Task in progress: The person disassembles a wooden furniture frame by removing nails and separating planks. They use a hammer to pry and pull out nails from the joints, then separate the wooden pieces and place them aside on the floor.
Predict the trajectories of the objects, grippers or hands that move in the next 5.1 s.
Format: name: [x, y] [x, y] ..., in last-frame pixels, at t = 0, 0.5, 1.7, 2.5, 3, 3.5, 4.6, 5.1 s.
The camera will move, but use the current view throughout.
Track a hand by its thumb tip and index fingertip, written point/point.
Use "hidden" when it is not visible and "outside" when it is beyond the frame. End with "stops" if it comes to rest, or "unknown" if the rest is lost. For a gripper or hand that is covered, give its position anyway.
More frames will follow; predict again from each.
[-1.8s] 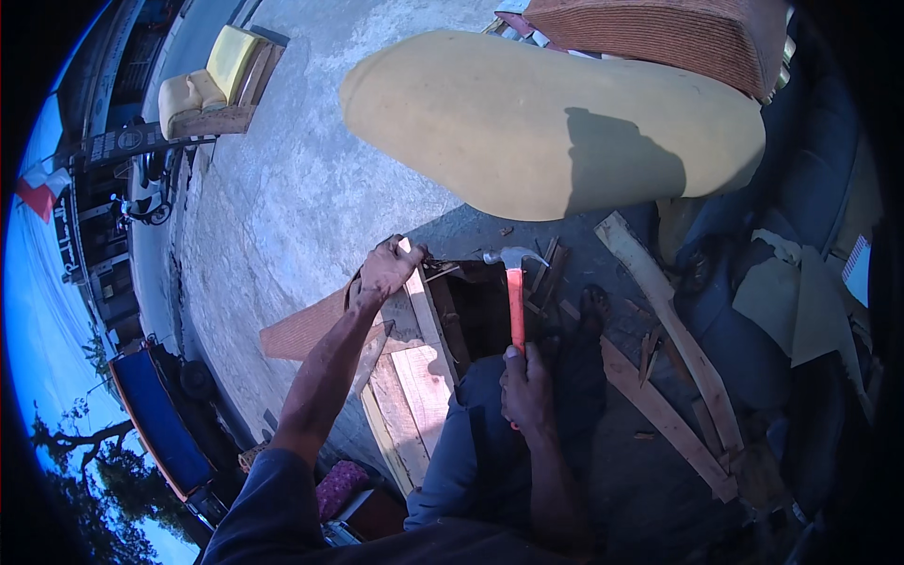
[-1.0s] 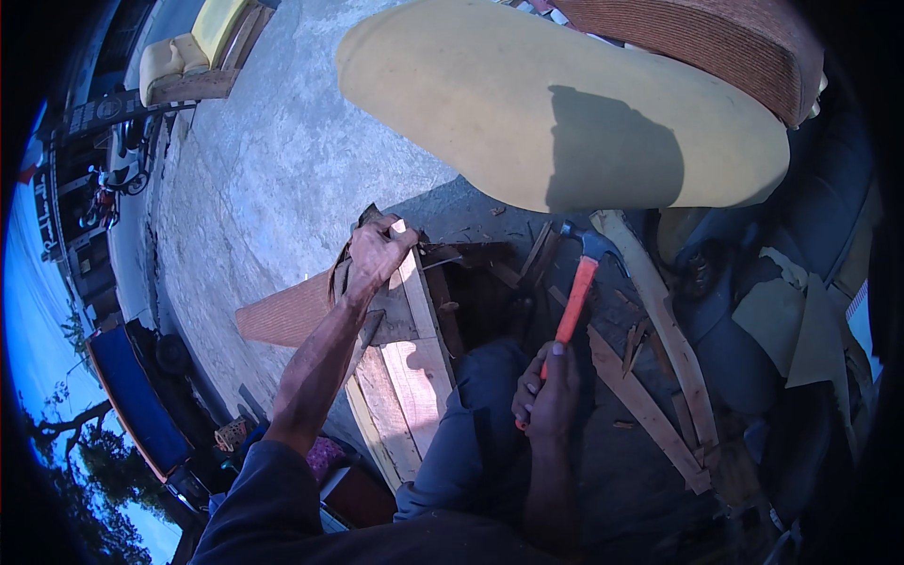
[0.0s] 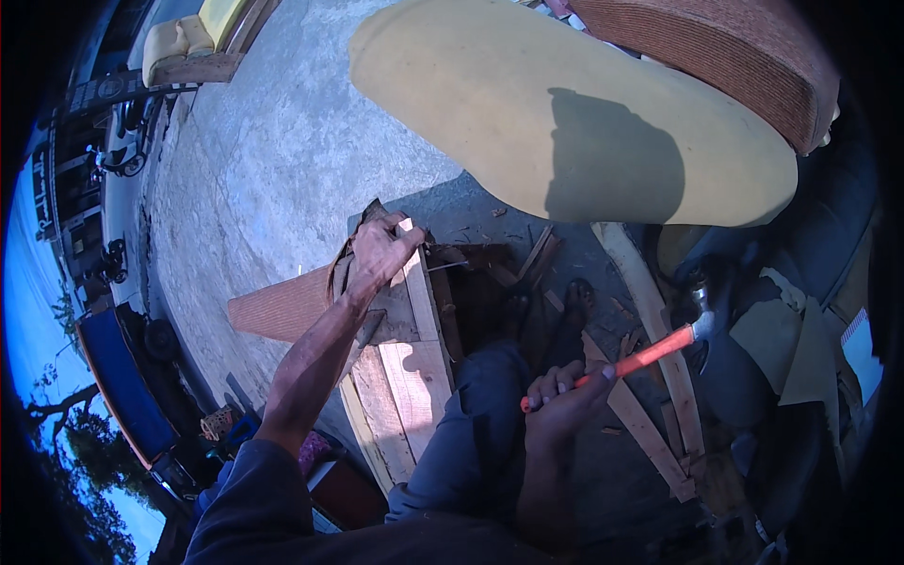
claw hammer with orange handle: [647, 356] [594, 311] [603, 312] [470, 329] [645, 351] [620, 316] [483, 319] [508, 313]
right hand: [588, 356]/[567, 365] [568, 353]/[548, 370] [567, 354]/[549, 372] [526, 357]/[510, 376] [586, 345]/[558, 358] [569, 349]/[545, 368] [497, 364]/[488, 386] [500, 356]/[488, 375]

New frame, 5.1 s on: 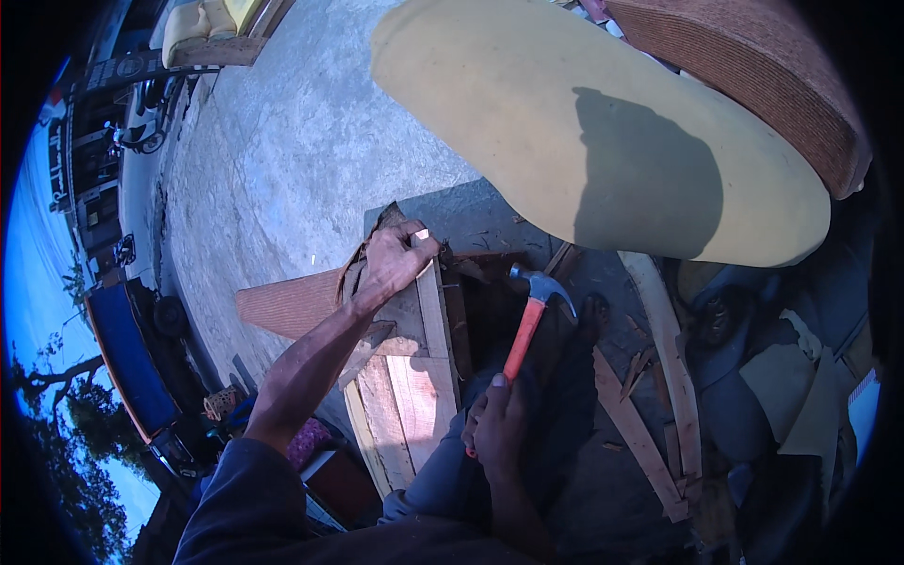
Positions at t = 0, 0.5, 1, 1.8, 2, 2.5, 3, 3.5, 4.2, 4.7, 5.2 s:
claw hammer with orange handle: [524, 336] [538, 349] [504, 349] [490, 344] [611, 381] [494, 345] [629, 365] [523, 339] [619, 358] [475, 356] [601, 367]
left hand: [432, 246]/[428, 243] [432, 248]/[428, 245] [429, 247]/[424, 244] [436, 244]/[427, 238] [438, 243]/[428, 239] [409, 243]/[407, 254] [413, 247]/[409, 250] [412, 248]/[413, 241] stops
right hand: [511, 379]/[497, 398] [499, 390]/[486, 408] [497, 401]/[487, 415] [508, 384]/[499, 401] [522, 391]/[511, 406] [500, 391]/[495, 409] [575, 374]/[551, 388] [530, 383]/[515, 400] [552, 386]/[527, 403] [515, 379]/[496, 394] [556, 377]/[536, 384]

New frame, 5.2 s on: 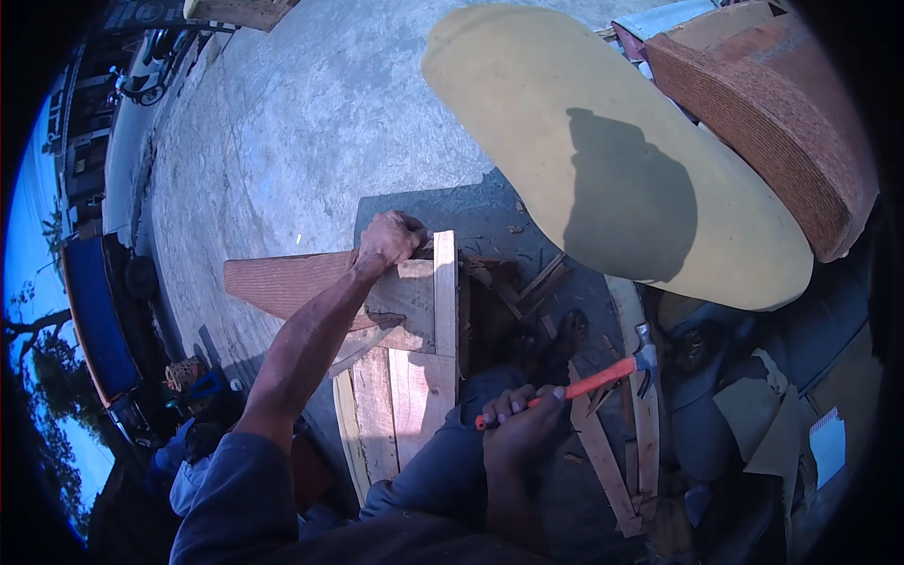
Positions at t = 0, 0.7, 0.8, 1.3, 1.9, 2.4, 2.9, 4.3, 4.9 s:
claw hammer with orange handle: [593, 381] [491, 353] [586, 351] [494, 348] [481, 370] [598, 395] hidden hidden [605, 261]
left hand: [420, 245]/[417, 240] [424, 239]/[418, 236] [426, 241]/[420, 237] [426, 239]/[419, 235] [427, 242]/[422, 238] [396, 230]/[384, 217] [445, 309]/[411, 275] [468, 325]/[439, 287] [478, 341]/[452, 308]
right hand: [551, 387]/[532, 392] [503, 380]/[495, 400] [539, 384]/[523, 400] [560, 365]/[540, 381] [475, 406]/[471, 424] [590, 424]/[594, 428] [591, 454]/[592, 457] [479, 247]/[469, 249] [424, 242]/[440, 254]

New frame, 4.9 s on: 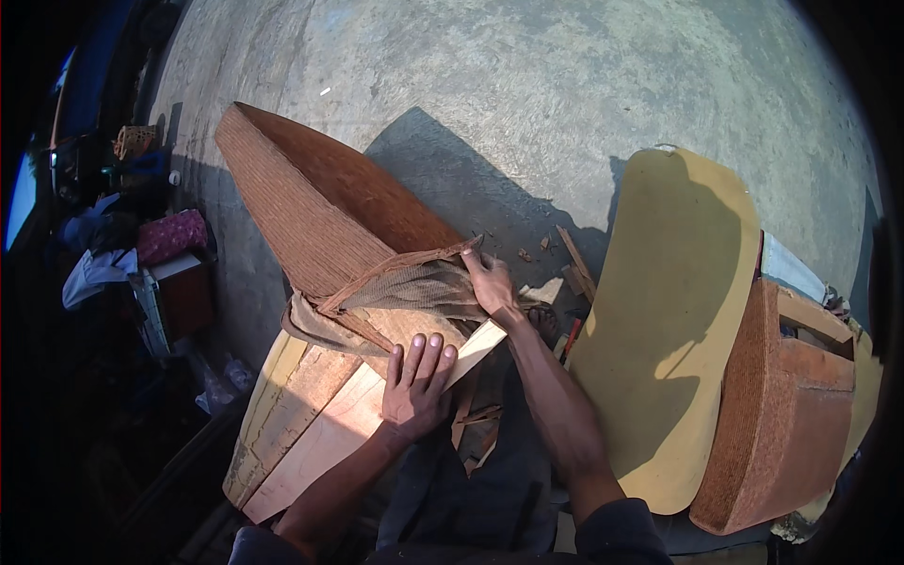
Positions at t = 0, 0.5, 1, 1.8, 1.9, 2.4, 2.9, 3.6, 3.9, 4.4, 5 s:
left hand: [446, 384]/[448, 351] [447, 384]/[451, 351] [454, 377]/[456, 335] [448, 478]/[456, 471] [452, 485]/[462, 480] [431, 499]/[438, 493] [438, 497]/[442, 494] [432, 502]/[434, 498] [411, 542]/[409, 538] [412, 516]/[411, 512] [390, 524]/[389, 519]
right hand: [462, 249]/[464, 260] [435, 227]/[431, 234] [554, 252]/[546, 253] [345, 424]/[356, 407] [338, 451]/[348, 435] [407, 423]/[414, 422] [330, 475]/[335, 472] [326, 481]/[328, 481] [330, 501]/[332, 499] [330, 498]/[331, 498] [383, 545]/[383, 543]

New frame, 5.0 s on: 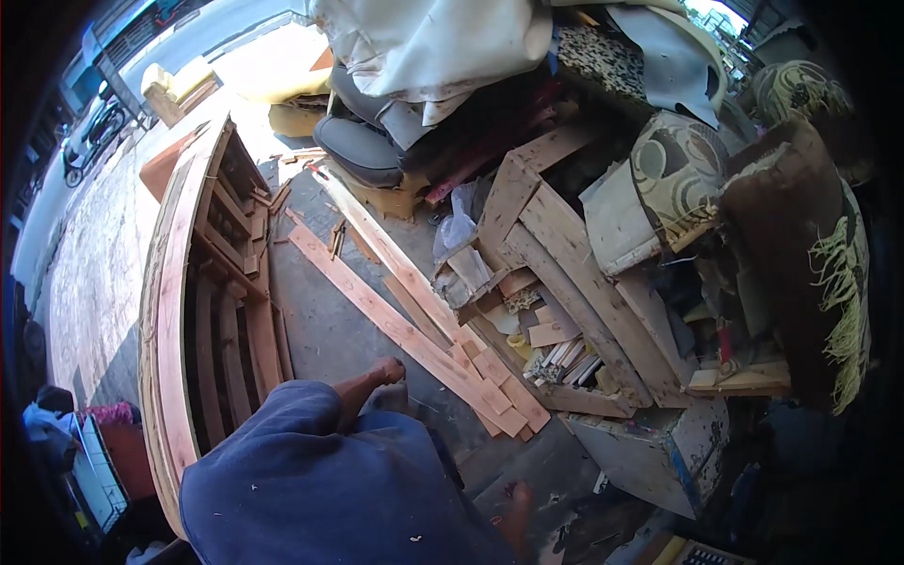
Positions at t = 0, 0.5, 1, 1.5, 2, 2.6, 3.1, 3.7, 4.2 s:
left hand: [398, 372]/[395, 377] [304, 384]/[306, 389] [342, 391]/[341, 395] [349, 357]/[349, 359] [376, 346]/[373, 344] [439, 428]/[438, 425] [328, 373]/[330, 373] [312, 389]/[315, 394] [279, 469]/[277, 470]
right hand: [515, 478]/[512, 477] [470, 387]/[467, 387] [498, 392]/[495, 392] [461, 421]/[456, 423] [416, 468]/[414, 471] [487, 486]/[482, 485] [476, 436]/[472, 437] [441, 308]/[440, 310] [272, 194]/[273, 196]

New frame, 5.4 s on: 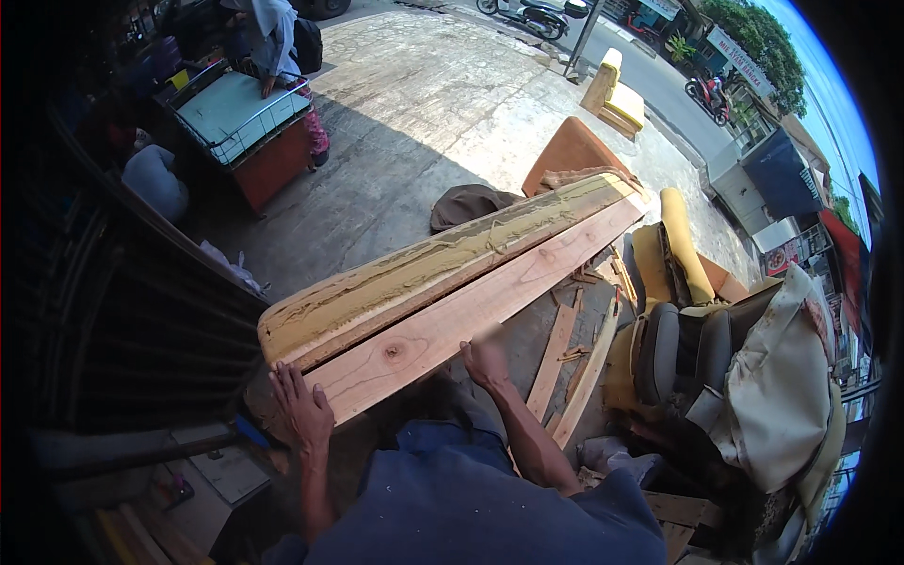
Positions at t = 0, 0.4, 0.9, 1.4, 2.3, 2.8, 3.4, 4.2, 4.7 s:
left hand: [314, 388]/[290, 365] [306, 404]/[284, 381] [284, 405]/[270, 382] [272, 396]/[258, 374] [530, 289]/[538, 248] [524, 271]/[535, 238] [528, 429]/[531, 424] [468, 407]/[466, 404] [496, 368]/[487, 364]
right hand: [463, 342]/[470, 344] [406, 345]/[417, 319] [401, 353]/[404, 329] [506, 375]/[507, 369] [540, 429]/[534, 431] [508, 450]/[504, 447] [403, 520]/[404, 515] outside [458, 559]/[459, 564]

